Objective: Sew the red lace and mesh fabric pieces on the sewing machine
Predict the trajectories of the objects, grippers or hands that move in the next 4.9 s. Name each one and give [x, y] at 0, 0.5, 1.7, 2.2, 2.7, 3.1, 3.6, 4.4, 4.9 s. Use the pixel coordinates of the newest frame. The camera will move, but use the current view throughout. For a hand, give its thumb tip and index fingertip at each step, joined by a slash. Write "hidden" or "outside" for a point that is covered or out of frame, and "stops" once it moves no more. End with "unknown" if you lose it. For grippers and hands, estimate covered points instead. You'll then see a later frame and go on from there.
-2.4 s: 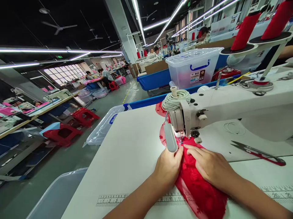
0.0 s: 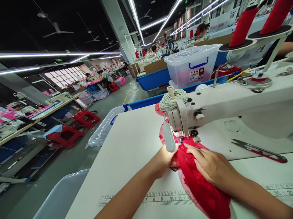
left hand: [184, 142]/[179, 153] [188, 150]/[180, 149] [184, 160]/[185, 148] [181, 159]/[183, 152] [178, 159]/[182, 155] [178, 159]/[182, 154] [177, 160]/[182, 153] [199, 184]/[188, 157] [201, 185]/[187, 153]
right hand: [200, 159]/[186, 151] [200, 161]/[184, 150] [198, 158]/[184, 148] [198, 156]/[184, 148] [197, 156]/[184, 146] [197, 155]/[183, 146] [195, 154]/[184, 148] [203, 160]/[190, 158] [202, 159]/[191, 158]

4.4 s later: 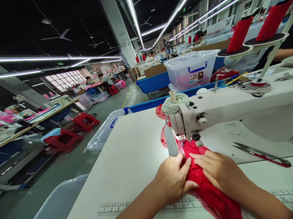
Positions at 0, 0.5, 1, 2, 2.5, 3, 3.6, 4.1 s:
red lace and mesh fabric piece: [204, 182] [204, 183] [202, 178] [202, 176] [201, 173] [200, 172] stops
left hand: [203, 189]/[190, 161] [205, 191]/[190, 157] [200, 179]/[187, 153] [206, 191]/[190, 160] [201, 181]/[188, 155] [201, 184]/[190, 158] [202, 185]/[189, 159] [205, 187]/[190, 158]
right hand: [206, 165]/[193, 162] [205, 163]/[194, 162] [202, 158]/[189, 152] [210, 160]/[198, 164] [207, 156]/[197, 159] [203, 158]/[189, 154] [204, 160]/[197, 165] [204, 159]/[194, 162]

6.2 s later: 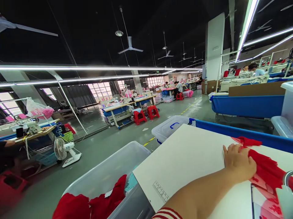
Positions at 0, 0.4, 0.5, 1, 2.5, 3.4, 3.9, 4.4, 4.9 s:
red lace and dotted mesh piece: [250, 145] [260, 161] stops
left hand: [257, 160]/[252, 151] outside outside outside outside outside outside unknown

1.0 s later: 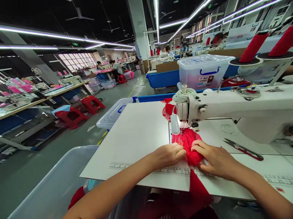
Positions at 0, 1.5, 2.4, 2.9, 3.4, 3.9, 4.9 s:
red lace and mesh fabric piece: [189, 145] [193, 134] [190, 142] stops
left hand: [180, 153]/[181, 158] [181, 139]/[180, 137] [181, 141]/[182, 146] [189, 154]/[186, 144] [194, 166]/[186, 143] [192, 160]/[185, 141] [192, 158]/[183, 141]
right hand: [204, 161]/[195, 156] [198, 133]/[197, 132] [198, 144]/[192, 148] [203, 146]/[198, 149] [203, 147]/[198, 148] [204, 146]/[197, 146] [202, 145]/[195, 145]

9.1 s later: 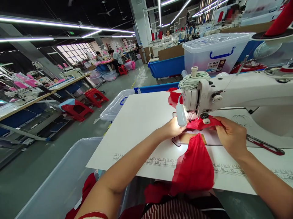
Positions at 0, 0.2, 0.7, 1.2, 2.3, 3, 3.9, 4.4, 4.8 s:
red lace and mesh fabric piece: [198, 124] [197, 125] [198, 125] [196, 130] [193, 133] [194, 133] [193, 133] [191, 132] [187, 125]
left hand: [186, 127]/[186, 131] [191, 132]/[186, 132] [184, 132]/[182, 132] [183, 134]/[183, 137] [198, 145]/[192, 135] [200, 150]/[191, 134] [198, 150]/[190, 132] [196, 149]/[190, 130] [190, 138]/[188, 130]
right hand: [215, 122]/[209, 121] [212, 121]/[209, 123] [213, 120]/[208, 122] [203, 135]/[196, 124] [210, 137]/[201, 140] [208, 136]/[200, 139] [207, 132]/[196, 134] [207, 133]/[197, 133] [199, 133]/[190, 128]

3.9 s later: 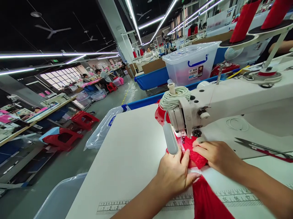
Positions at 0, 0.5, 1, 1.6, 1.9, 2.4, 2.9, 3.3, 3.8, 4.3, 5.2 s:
red lace and mesh fabric piece: [192, 152] [189, 152] [182, 143] [185, 140] [187, 140] [187, 143] [187, 142] [187, 143] [188, 145] [190, 150] [191, 150]
red triangular lace and mesh piece: [208, 202] [208, 202] [208, 202] [201, 174] [203, 183] [205, 197] [205, 208] [205, 207] [203, 208] [204, 200] [205, 201]
left hand: [202, 177]/[188, 151] [200, 175]/[187, 148] [190, 160]/[186, 148] [192, 158]/[195, 154] [189, 154]/[196, 155] [188, 154]/[190, 159] [187, 150]/[185, 159] [189, 156]/[188, 159] [189, 158]/[185, 165] [207, 186]/[194, 163] [210, 187]/[192, 157]
right hand: [206, 149]/[196, 153] [207, 150]/[196, 152] [198, 152]/[187, 148] [188, 157]/[189, 150] [190, 157]/[195, 155] [193, 155]/[198, 159] [196, 157]/[192, 156] [197, 155]/[191, 153] [202, 154]/[194, 156] [209, 154]/[199, 157] [209, 152]/[197, 154]

